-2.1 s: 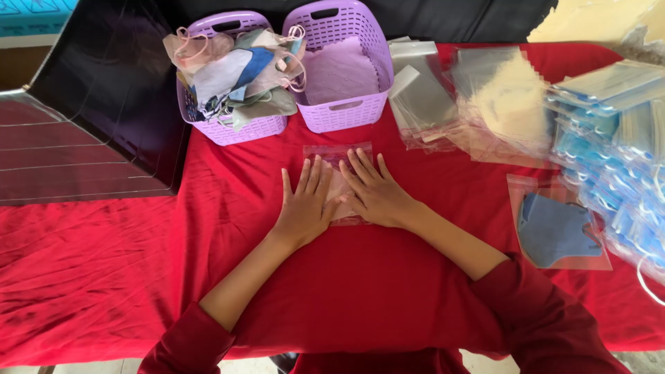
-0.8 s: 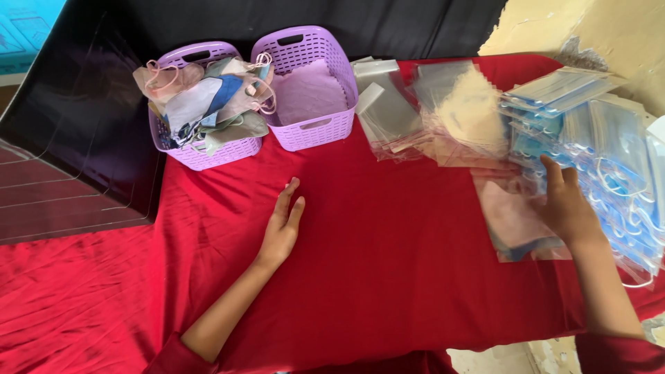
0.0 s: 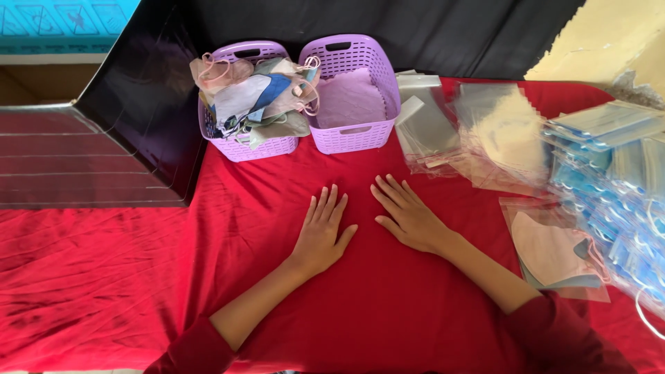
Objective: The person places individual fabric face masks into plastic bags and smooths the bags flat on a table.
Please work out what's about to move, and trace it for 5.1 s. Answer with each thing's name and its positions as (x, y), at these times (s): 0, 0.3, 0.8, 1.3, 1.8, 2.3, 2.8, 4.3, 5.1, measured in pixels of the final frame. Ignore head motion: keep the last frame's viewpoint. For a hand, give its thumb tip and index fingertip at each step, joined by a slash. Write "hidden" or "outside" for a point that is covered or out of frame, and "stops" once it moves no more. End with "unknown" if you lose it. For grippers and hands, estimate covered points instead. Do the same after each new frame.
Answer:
pale lavender face mask: (239, 97) (239, 97) (249, 92) (259, 53) (368, 194) (374, 201) stops
clear plastic bag: hidden hidden hidden hidden hidden hidden (510, 149) (350, 260) (357, 266)
left hand: (357, 226)/(347, 197) (281, 132)/(281, 129) (255, 111)/(244, 106) (253, 59)/(253, 59) (360, 204)/(371, 189) (374, 225)/(379, 200) (376, 228)/(379, 199) (336, 189)/(373, 203) (362, 242)/(370, 242)
right hand: (376, 219)/(369, 191) (375, 216)/(370, 190) (377, 216)/(371, 190) (378, 216)/(372, 185) (440, 168)/(442, 168) (497, 163)/(496, 165) (506, 165)/(501, 165) (399, 247)/(391, 248) (383, 197)/(384, 180)

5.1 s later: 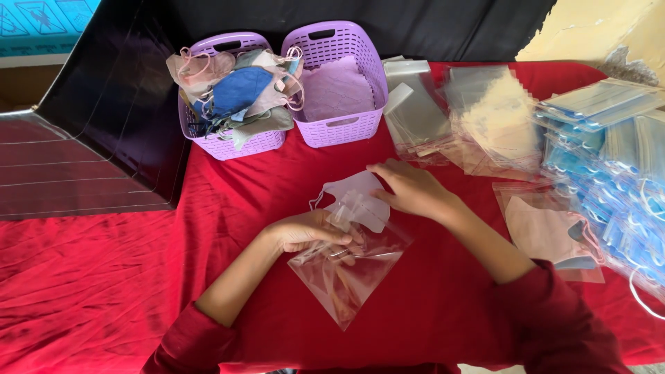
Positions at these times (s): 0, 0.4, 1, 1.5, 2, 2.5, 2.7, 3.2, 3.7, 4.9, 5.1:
pale lavender face mask: (359, 198) (360, 195) (432, 190) (406, 212) (386, 251) (391, 253) (385, 256) (376, 250) (362, 254) (353, 254) (351, 254)
clear plastic bag: (348, 265) (348, 263) (351, 256) (349, 257) (351, 273) (347, 279) (346, 282) (349, 276) (349, 274) (350, 266) (351, 265)
left hand: (352, 241)/(360, 239) (349, 247)/(360, 242) (347, 249)/(363, 242) (345, 248)/(359, 240) (351, 259)/(360, 251) (361, 261)/(366, 252) (358, 263)/(360, 256) (347, 249)/(347, 247) (358, 251)/(359, 249) stops
right hand: (372, 192)/(372, 174) (366, 181)/(359, 154) (440, 156)/(431, 119) (404, 182)/(387, 148) (369, 227)/(350, 200) (378, 228)/(362, 207) (369, 231)/(354, 209) (376, 232)/(356, 200) (368, 224)/(353, 198) (365, 221)/(346, 196) (367, 221)/(346, 193)

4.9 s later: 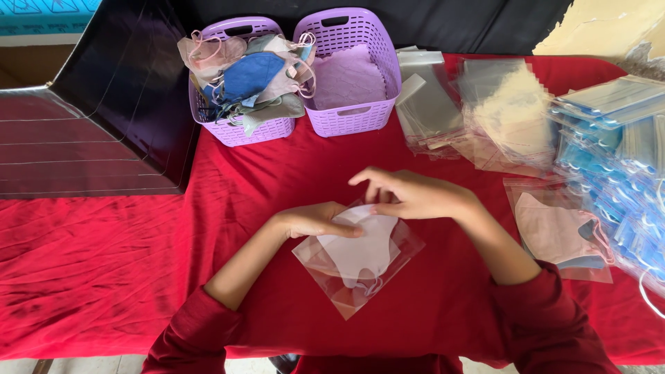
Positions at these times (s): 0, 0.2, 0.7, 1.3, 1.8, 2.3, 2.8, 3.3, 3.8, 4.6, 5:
pale lavender face mask: (361, 243) (359, 243) (351, 244) (350, 242) (348, 245) (349, 226) (359, 231) (350, 227) (349, 228) (442, 218) (559, 235)
clear plastic bag: (357, 256) (358, 255) (359, 252) (361, 249) (359, 249) (354, 223) (361, 228) (357, 224) (358, 221) (449, 212) (568, 229)
left hand: (364, 236)/(364, 236) (367, 236)/(368, 235) (365, 228)/(371, 226) (365, 227)/(369, 224) (355, 219)/(358, 219) (350, 186)/(341, 151) (370, 221)/(362, 182) (342, 186)/(341, 160) (340, 200)/(335, 197) (339, 193)/(340, 182) (341, 194)/(341, 184)
right hand: (374, 211)/(356, 185) (376, 211)/(356, 182) (376, 211)/(356, 183) (373, 210)/(357, 179) (364, 211)/(344, 181) (367, 164)/(355, 146) (360, 245)/(367, 196) (363, 250)/(366, 190) (407, 191)/(412, 169) (462, 198)/(484, 141) (578, 210)/(606, 153)

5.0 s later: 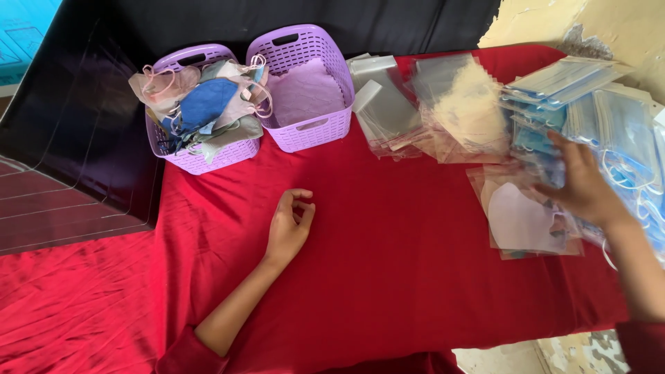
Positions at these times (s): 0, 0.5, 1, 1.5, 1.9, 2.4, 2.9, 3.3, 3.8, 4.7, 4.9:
blue fabric face mask: (206, 103) (206, 103) (206, 103) (206, 103) (213, 95) (189, 94) (304, 185) (318, 206) (311, 201) (339, 217) (339, 217)
clear plastic bag: hidden hidden hidden hidden hidden hidden hidden hidden (474, 119) (346, 178) (306, 238)
left hand: (310, 207)/(309, 197) (314, 210)/(312, 198) (313, 209)/(314, 197) (231, 119)/(219, 96) (200, 103)/(199, 97) (189, 82)/(182, 95) (319, 194)/(316, 196) (313, 199)/(312, 184) (314, 208)/(296, 191) (296, 188)/(335, 208) (264, 178)/(329, 208)
right hand: (535, 190)/(550, 133) (504, 212)/(515, 178) (378, 222)/(370, 189) (365, 227)/(354, 199) (367, 226)/(355, 199) (367, 226)/(355, 199) (366, 226)/(355, 200) (404, 176)/(396, 159) (467, 142)/(468, 137) (370, 211)/(357, 205) (355, 247)/(340, 244)

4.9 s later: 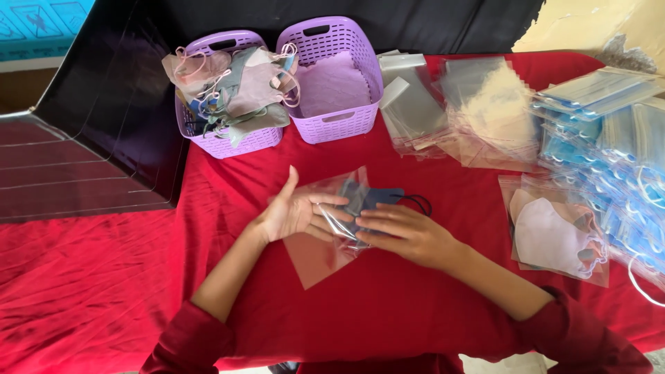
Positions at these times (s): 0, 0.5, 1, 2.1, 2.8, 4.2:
blue fabric face mask: (370, 207) (370, 207) (364, 216) (363, 162) (363, 172) (353, 217)
clear plastic bag: (325, 229) (329, 263) (329, 266) (341, 246) stops
left hand: (288, 166)/(348, 202) (334, 237)/(348, 231) (331, 245)/(345, 237) (321, 237)/(340, 215) (317, 242)/(340, 218) (333, 213)/(350, 219)
right hand: (374, 242)/(359, 238) (379, 233)/(353, 238) (354, 197)/(334, 188) (405, 149)/(397, 140) (409, 156)/(396, 148) (363, 192)/(348, 174)

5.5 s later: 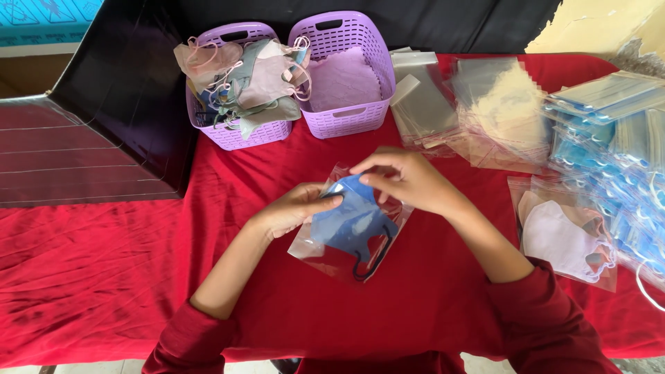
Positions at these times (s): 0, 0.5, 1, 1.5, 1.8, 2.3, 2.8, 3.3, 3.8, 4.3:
blue fabric face mask: (352, 217) (338, 227) (344, 215) (353, 221) (355, 220) (355, 216) (367, 213) (566, 166) stops
clear plastic bag: (349, 225) (346, 223) (349, 218) (356, 223) (358, 218) (358, 214) (373, 207) (570, 164) (575, 170) (575, 170)
left hand: (342, 201)/(348, 200) (343, 191)/(351, 187) (344, 194)/(340, 163) (352, 211)/(349, 177) (350, 212)/(351, 176) (351, 208)/(347, 175) (354, 205)/(341, 168) (356, 204)/(344, 169) (364, 210)/(350, 176) (266, 102)/(267, 81)
right hand: (363, 180)/(354, 170) (354, 191)/(349, 184) (350, 186)/(343, 165) (346, 210)/(346, 174) (345, 215)/(348, 174) (355, 227)/(357, 186) (390, 197)/(405, 146) (604, 166)/outside (441, 185)/(441, 162) (376, 220)/(369, 190)

